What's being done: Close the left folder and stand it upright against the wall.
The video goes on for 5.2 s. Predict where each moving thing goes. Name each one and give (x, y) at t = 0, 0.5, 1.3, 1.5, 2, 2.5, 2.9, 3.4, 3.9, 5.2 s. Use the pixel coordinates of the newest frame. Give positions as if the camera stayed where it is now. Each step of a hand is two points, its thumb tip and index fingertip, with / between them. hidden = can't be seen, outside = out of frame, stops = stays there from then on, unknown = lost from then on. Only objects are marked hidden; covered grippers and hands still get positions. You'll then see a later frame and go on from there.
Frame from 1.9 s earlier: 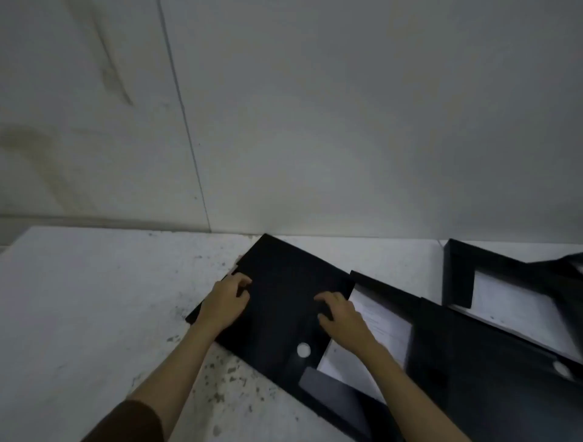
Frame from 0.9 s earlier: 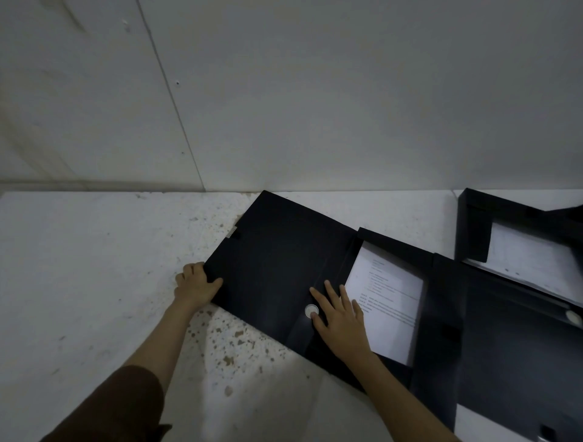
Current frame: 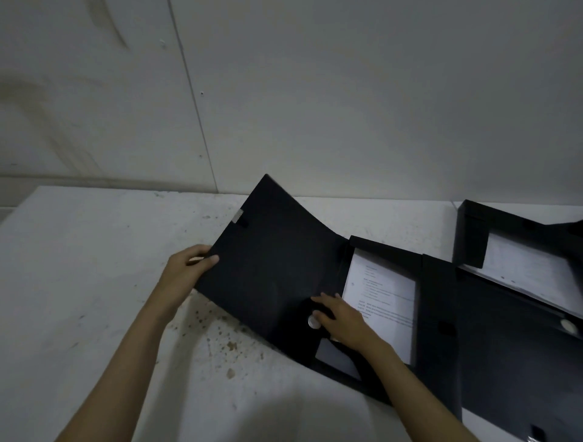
black box folder: (335, 296) (383, 318) (398, 319) (397, 318) (396, 320) (319, 311) (153, 249) outside outside outside
left hand: (220, 253)/(229, 251) (359, 298)/(374, 270) (372, 350)/(357, 301) (370, 349)/(355, 301) (364, 340)/(347, 296) (289, 334)/(263, 297) (97, 257)/(100, 260) outside outside outside
right hand: (314, 307)/(312, 288) (394, 269)/(415, 219) (436, 352)/(461, 326) (425, 335)/(456, 315) (421, 334)/(450, 315) (351, 319)/(375, 287) (209, 253)/(233, 208) outside/(2, 124) outside outside

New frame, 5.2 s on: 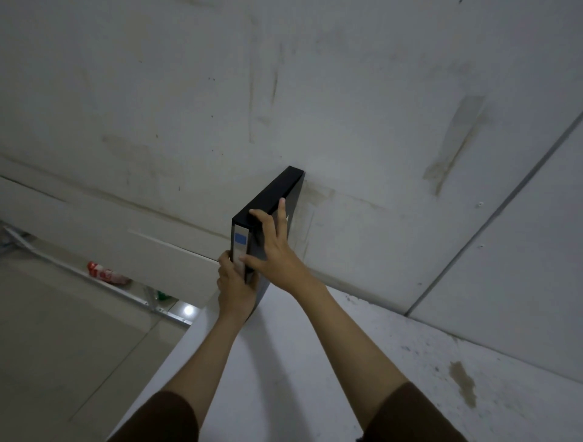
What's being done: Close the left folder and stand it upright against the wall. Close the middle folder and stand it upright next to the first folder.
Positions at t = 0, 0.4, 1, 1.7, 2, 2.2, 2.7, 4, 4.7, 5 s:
black box folder: (264, 242) (262, 237) (233, 230) stops
left hand: (256, 270)/(233, 252) (264, 273)/(230, 251) outside outside outside outside outside outside outside outside
right hand: (242, 259)/(247, 212) (256, 265)/(269, 215) outside outside outside outside outside outside outside outside

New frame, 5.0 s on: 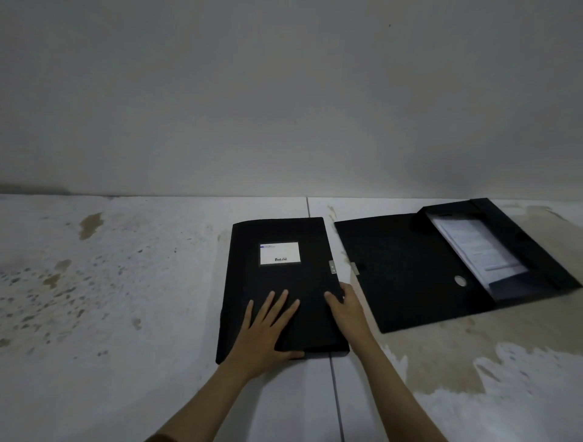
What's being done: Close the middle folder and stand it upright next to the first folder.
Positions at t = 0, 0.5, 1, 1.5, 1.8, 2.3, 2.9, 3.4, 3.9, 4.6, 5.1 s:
black box folder: (281, 284) (277, 283) (277, 284) (278, 285) (236, 298) outside outside outside outside outside outside
left hand: (305, 352)/(297, 298) (295, 332)/(289, 299) (268, 297)/(258, 287) (261, 305)/(229, 278) (200, 311)/(177, 293) outside outside outside outside outside outside
right hand: (325, 294)/(330, 283) (311, 294)/(332, 264) (310, 294)/(329, 269) (308, 298)/(329, 271) (259, 311)/(284, 275) (26, 280)/(62, 232) outside outside outside outside outside

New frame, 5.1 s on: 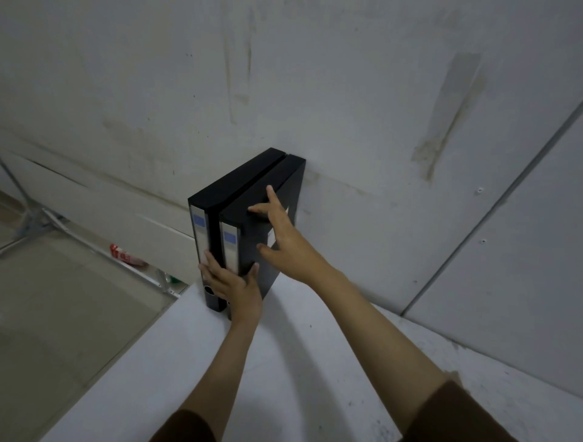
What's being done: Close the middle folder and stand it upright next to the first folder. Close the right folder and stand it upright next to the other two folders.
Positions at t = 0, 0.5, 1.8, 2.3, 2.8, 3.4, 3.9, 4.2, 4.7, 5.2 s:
black box folder: (260, 230) (260, 232) (282, 270) stops
left hand: (259, 264)/(209, 254) (256, 264)/(209, 251) outside outside outside outside outside outside outside outside
right hand: (261, 250)/(246, 209) (254, 269)/(260, 207) outside outside outside outside outside outside outside outside

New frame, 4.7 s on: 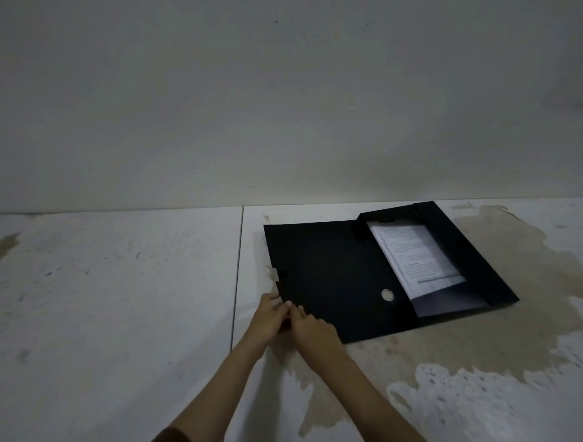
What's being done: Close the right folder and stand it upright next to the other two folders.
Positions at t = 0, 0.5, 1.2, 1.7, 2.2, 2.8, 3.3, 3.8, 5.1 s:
black box folder: (383, 273) (330, 276) (317, 293) (330, 284) (324, 288) (323, 292) (221, 266) outside outside
left hand: (289, 300)/(283, 294) (207, 256)/(215, 246) (291, 257)/(301, 237) (308, 301)/(307, 272) (306, 304)/(300, 273) (297, 304)/(278, 278) (167, 280)/(153, 281) outside outside
right hand: (299, 330)/(291, 299) (295, 333)/(297, 295) (345, 263)/(325, 259) (375, 287)/(376, 275) (367, 303)/(378, 279) (365, 307)/(381, 290) (275, 275)/(277, 247) outside outside

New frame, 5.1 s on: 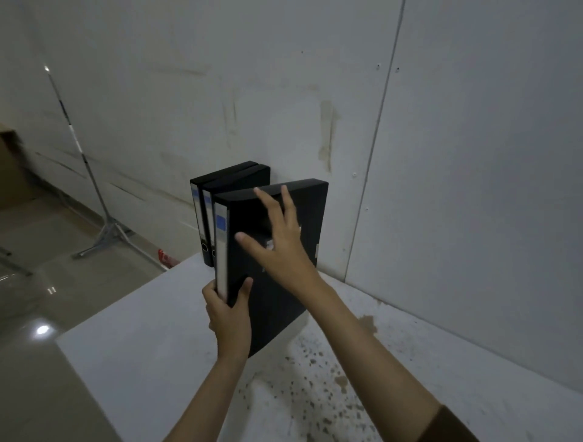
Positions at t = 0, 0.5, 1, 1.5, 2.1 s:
black box folder: (271, 260) (235, 237) (229, 219) (238, 211) (240, 208)
left hand: (249, 278)/(229, 280) (225, 261)/(210, 262) (224, 257)/(211, 255) (233, 244)/(210, 245) (233, 238)/(216, 241)
right hand: (236, 236)/(255, 190) (205, 230)/(222, 206) (203, 228)/(211, 207) (220, 217)/(228, 188) (222, 213)/(235, 182)

